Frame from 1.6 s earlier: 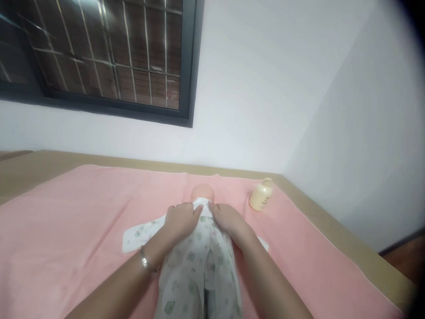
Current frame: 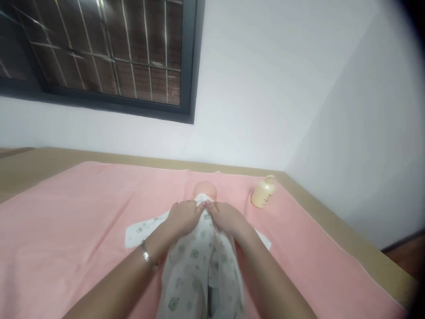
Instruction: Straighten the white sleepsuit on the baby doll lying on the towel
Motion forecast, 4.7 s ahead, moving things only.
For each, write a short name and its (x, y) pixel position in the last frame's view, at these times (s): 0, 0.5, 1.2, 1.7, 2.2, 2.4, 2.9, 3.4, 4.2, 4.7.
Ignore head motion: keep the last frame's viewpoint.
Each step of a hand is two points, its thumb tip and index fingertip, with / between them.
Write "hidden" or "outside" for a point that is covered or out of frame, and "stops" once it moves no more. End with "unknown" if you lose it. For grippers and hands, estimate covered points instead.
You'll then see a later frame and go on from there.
right hand: (207, 201)/(209, 213) (214, 211)/(213, 218) (215, 211)/(214, 214) (213, 210)/(214, 215) (211, 200)/(214, 210) stops

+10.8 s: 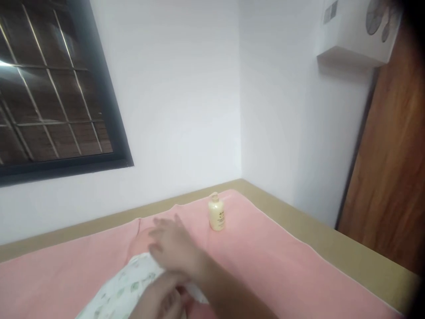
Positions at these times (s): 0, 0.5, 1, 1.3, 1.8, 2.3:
left hand: (187, 278)/(193, 268) (193, 189)/(203, 196) (195, 193)/(206, 199) (197, 200)/(210, 206) (124, 252)/(156, 243) (64, 274)/(101, 262)
right hand: (153, 245)/(148, 240) (218, 199)/(214, 189) (216, 200)/(211, 197) (216, 202)/(212, 199) (144, 238)/(149, 224) (89, 275)/(112, 250)

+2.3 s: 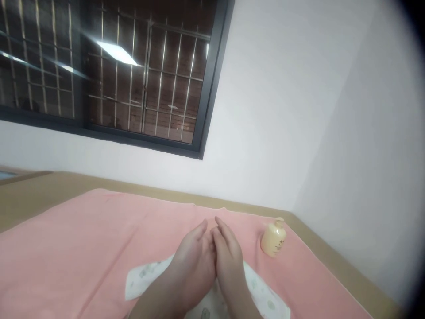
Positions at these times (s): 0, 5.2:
right hand: (217, 229)/(217, 219) outside/(225, 273)

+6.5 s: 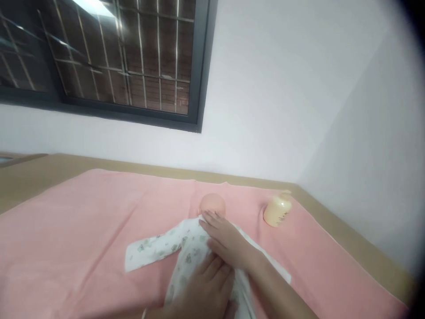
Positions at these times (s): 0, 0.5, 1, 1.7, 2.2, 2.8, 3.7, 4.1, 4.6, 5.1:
white patterned sleepsuit on baby doll: (205, 266) (208, 265) (208, 268) (207, 269) (208, 270) (208, 272) (206, 273) (208, 274) (208, 276) (214, 275)
left hand: (236, 298)/(239, 270) (237, 299)/(240, 272) (237, 301)/(241, 275) (238, 301)/(243, 277) (237, 299)/(243, 274) (235, 300)/(240, 277) (236, 302)/(245, 276) (237, 302)/(245, 278) (234, 301)/(247, 274) (222, 263)/(230, 237)
right hand: (208, 240)/(199, 223) (210, 242)/(200, 224) (213, 241)/(204, 223) (212, 253)/(200, 232) (210, 250)/(196, 238) (203, 257)/(191, 242) (212, 252)/(200, 237) (212, 242)/(209, 220) (204, 240)/(193, 231) (216, 224)/(207, 218)

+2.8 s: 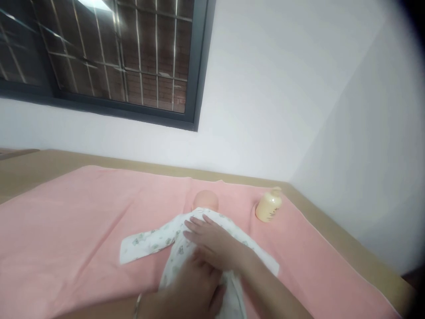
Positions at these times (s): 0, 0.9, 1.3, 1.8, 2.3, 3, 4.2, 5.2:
white patterned sleepsuit on baby doll: (199, 261) (197, 261) (199, 262) (199, 264) (204, 262) (201, 263) (199, 269) (202, 266)
left hand: (225, 288)/(230, 267) (225, 289)/(234, 266) (226, 289)/(234, 267) (223, 288)/(236, 263) (213, 254)/(221, 230) unknown
right hand: (196, 248)/(185, 235) (204, 244)/(193, 230) (204, 235)/(202, 215) (197, 234)/(186, 225) (209, 218)/(201, 213) (210, 209)/(214, 220) unknown

